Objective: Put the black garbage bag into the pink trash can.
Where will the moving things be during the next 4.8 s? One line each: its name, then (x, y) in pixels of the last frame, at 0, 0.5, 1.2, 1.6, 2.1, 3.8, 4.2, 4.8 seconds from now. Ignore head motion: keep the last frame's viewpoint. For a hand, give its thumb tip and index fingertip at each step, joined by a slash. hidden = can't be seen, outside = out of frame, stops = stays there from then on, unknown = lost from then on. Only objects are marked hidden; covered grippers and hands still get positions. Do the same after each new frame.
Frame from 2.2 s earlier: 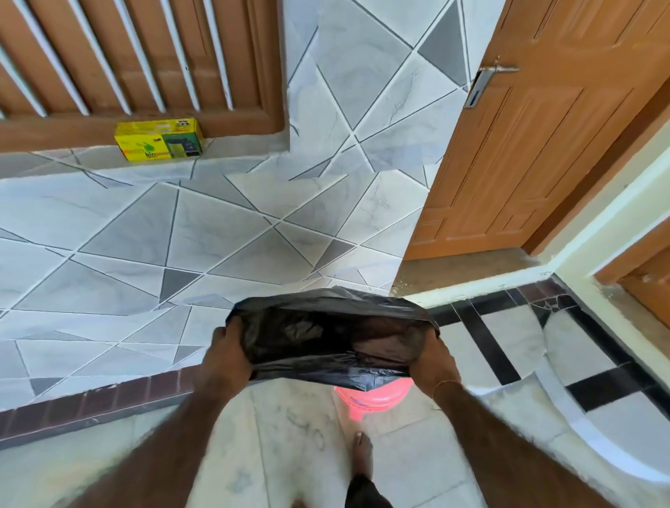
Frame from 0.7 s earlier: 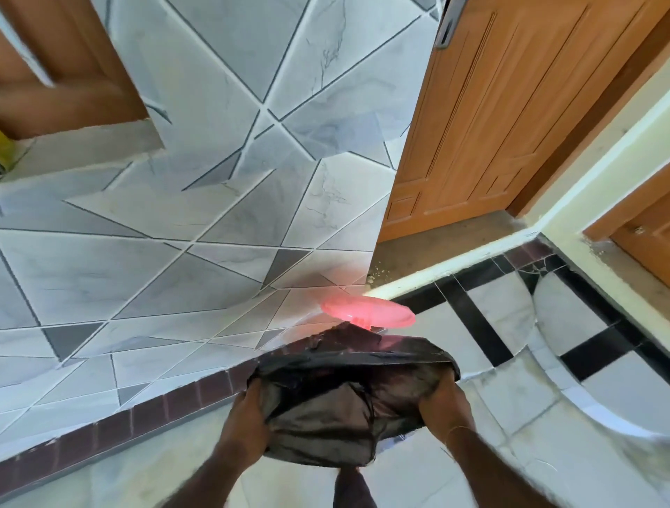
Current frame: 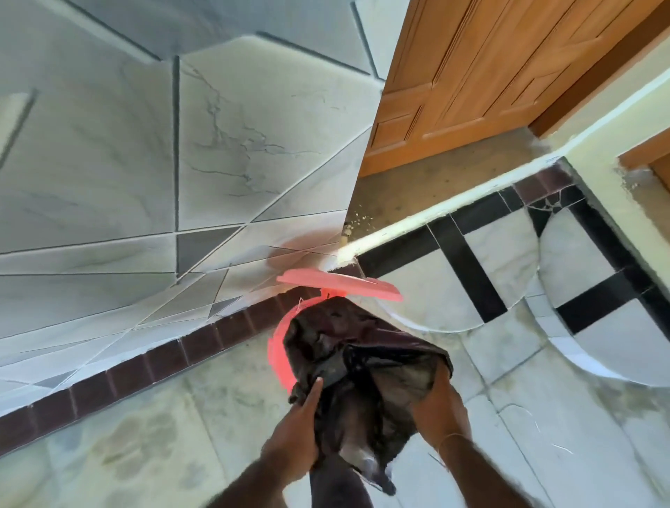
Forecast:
black garbage bag: (358, 385) (313, 375) (320, 360) (320, 366) (319, 353) hidden (325, 351) (327, 338)
left hand: (328, 430)/(323, 378) (262, 369)/(265, 348) (276, 360)/(267, 328) (272, 369)/(268, 335) (264, 351)/(266, 320) unknown
right hand: (418, 398)/(436, 358) (376, 364)/(383, 323) (375, 367)/(387, 329) (372, 376)/(382, 354) (374, 364)/(383, 341) unknown

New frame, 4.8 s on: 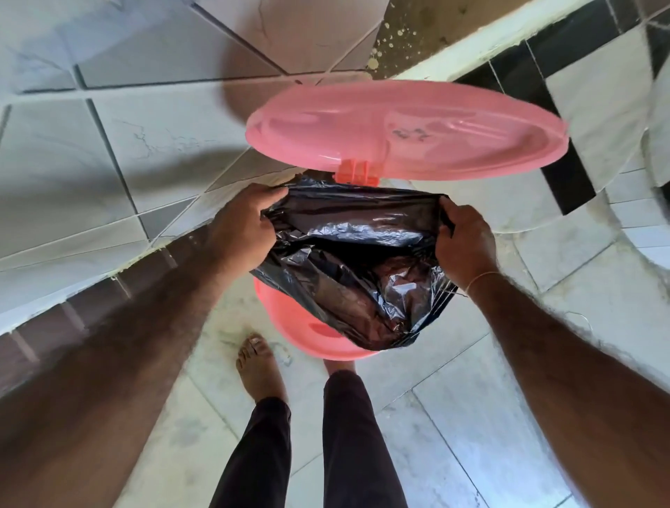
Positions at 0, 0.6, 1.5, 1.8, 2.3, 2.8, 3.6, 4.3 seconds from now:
black garbage bag: (354, 260) (353, 265) (348, 283) (345, 275) (346, 280) (342, 275) (340, 271) (354, 269)
left hand: (254, 218)/(281, 183) (267, 222)/(295, 210) (248, 286)/(255, 250) (250, 290)/(255, 235) (270, 301)/(255, 241) (256, 290)/(242, 232) (244, 330)/(245, 322) (324, 221)/(325, 183)
right hand: (446, 228)/(444, 197) (421, 253)/(407, 224) (439, 303)/(446, 288) (428, 313)/(423, 306) (376, 374)/(376, 361) (392, 345)/(387, 339) (407, 214)/(407, 222) (402, 196)/(397, 216)

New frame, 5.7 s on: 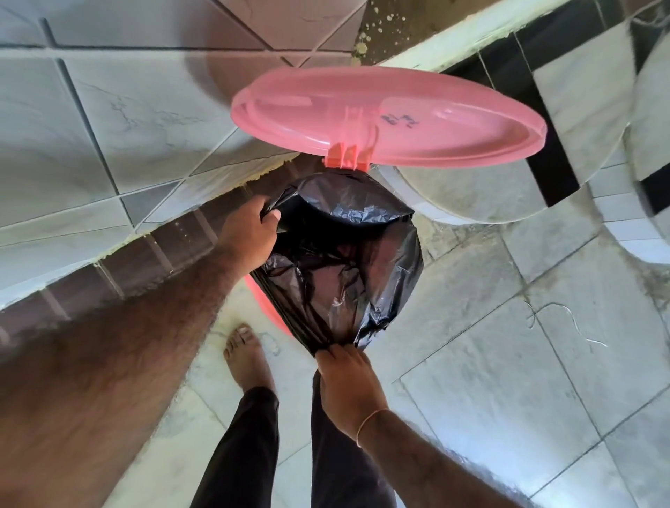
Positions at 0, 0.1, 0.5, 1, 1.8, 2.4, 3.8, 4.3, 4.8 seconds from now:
left hand: (275, 210)/(278, 206) (275, 210)/(277, 206) (275, 209)/(276, 211) (260, 242)/(270, 197) (297, 236)/(295, 216) (279, 252)/(286, 216) (289, 218)/(301, 201) (250, 247)/(233, 236) (256, 283)/(257, 291)
right hand: (327, 387)/(319, 372) (328, 384)/(315, 354) (275, 366)/(272, 314) (260, 410)/(271, 401) (354, 224)/(349, 220) (364, 242)/(370, 213) (365, 218)/(359, 205) (441, 260)/(439, 262) (421, 301)/(385, 307)

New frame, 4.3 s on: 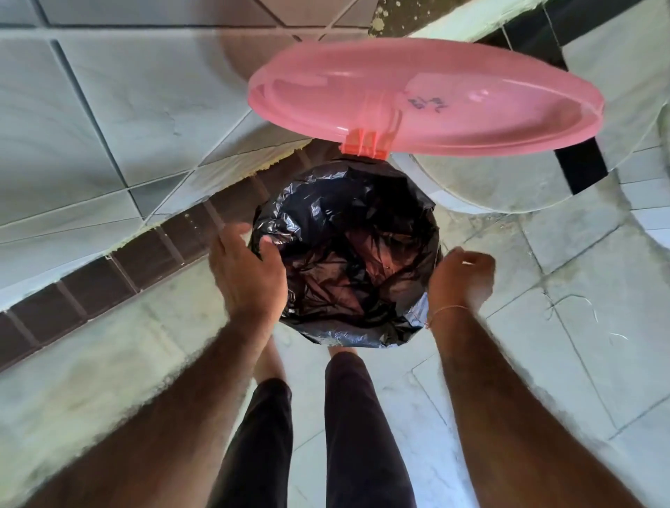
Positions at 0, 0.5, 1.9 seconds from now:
black garbage bag: (345, 253) (345, 252) (354, 414)
left hand: (262, 241)/(245, 230) (269, 278)/(270, 285) outside/(127, 270)
right hand: (462, 254)/(459, 256) (439, 296)/(400, 302) (642, 347)/(613, 375)

